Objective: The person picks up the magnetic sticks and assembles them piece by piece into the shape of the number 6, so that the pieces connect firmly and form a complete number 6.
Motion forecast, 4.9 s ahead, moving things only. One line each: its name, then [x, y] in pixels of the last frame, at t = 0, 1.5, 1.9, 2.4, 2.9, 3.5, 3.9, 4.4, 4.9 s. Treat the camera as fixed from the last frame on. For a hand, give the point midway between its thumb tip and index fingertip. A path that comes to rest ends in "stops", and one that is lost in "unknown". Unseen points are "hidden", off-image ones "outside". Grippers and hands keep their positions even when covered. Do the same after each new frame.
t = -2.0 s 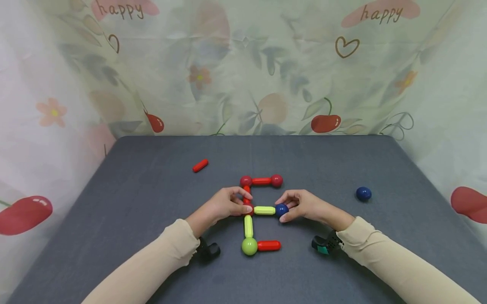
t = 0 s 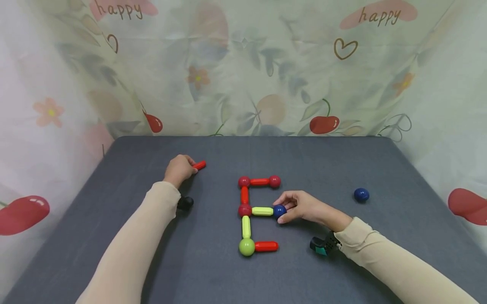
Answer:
red magnetic stick: [199, 165] [279, 234] stops
left hand: [198, 169] [275, 232] [274, 232] [273, 232] [259, 198] [248, 204] stops

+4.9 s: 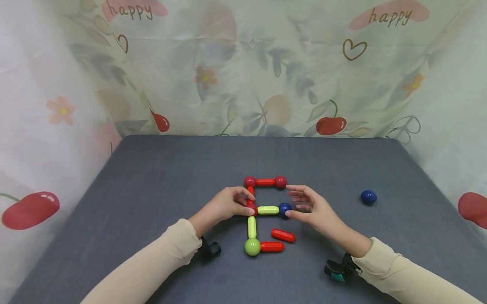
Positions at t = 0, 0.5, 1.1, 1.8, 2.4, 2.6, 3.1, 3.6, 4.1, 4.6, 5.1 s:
red magnetic stick: [283, 236] [283, 236] [283, 234] [293, 227] [287, 229] stops
right hand: [284, 198] [280, 224] [279, 232] [288, 224] [284, 226] [284, 224] [285, 223] [285, 223] [286, 223] [303, 206] [356, 180]

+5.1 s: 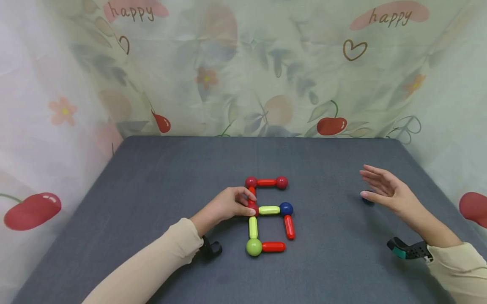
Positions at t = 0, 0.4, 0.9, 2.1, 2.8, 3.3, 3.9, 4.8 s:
blue magnetic ball: [369, 198] [369, 198] [370, 198] [370, 197] [371, 198] [346, 202] [305, 231] [296, 246]
right hand: [357, 180] [364, 188] [361, 194] [361, 194] [362, 195] [337, 199] [298, 228] [291, 242]

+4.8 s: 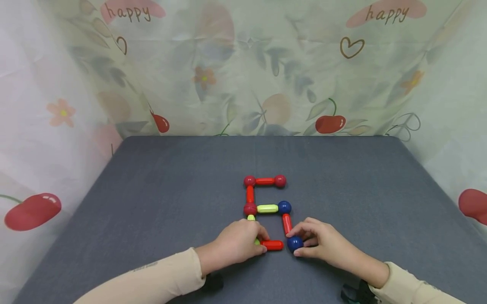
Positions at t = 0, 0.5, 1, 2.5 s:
right hand: [289, 240] [287, 240] [282, 227] unknown

